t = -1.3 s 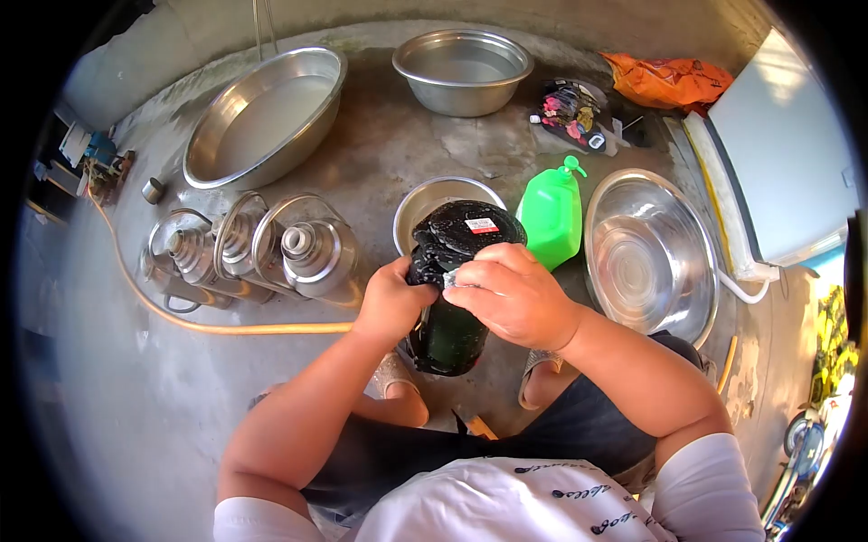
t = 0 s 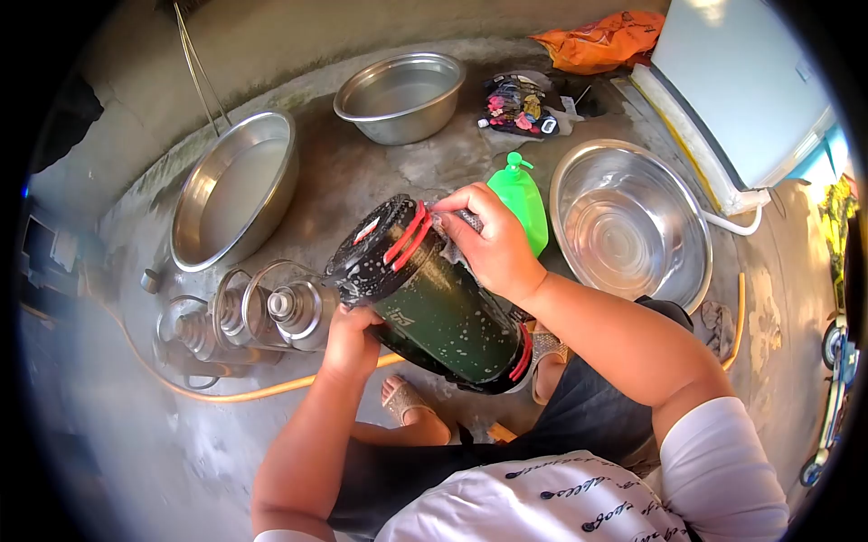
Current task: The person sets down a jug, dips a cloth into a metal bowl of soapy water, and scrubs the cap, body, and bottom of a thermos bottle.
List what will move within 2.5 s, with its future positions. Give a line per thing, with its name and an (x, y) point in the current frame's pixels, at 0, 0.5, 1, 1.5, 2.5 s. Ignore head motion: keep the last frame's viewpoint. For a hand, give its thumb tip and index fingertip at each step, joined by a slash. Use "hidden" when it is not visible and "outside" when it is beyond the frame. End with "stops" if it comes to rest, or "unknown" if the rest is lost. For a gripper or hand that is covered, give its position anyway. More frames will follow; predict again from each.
dark green thermos with black cap: (429, 298) (428, 298) (422, 286) (426, 295) (409, 285)
gray scrubbing cloth: (454, 233) (451, 239) (467, 264) (466, 270) (433, 271)
right hand: (439, 224)/(436, 214) (430, 233)/(434, 225) (452, 225)/(437, 206) (464, 223)/(448, 202) (438, 246)/(427, 208)

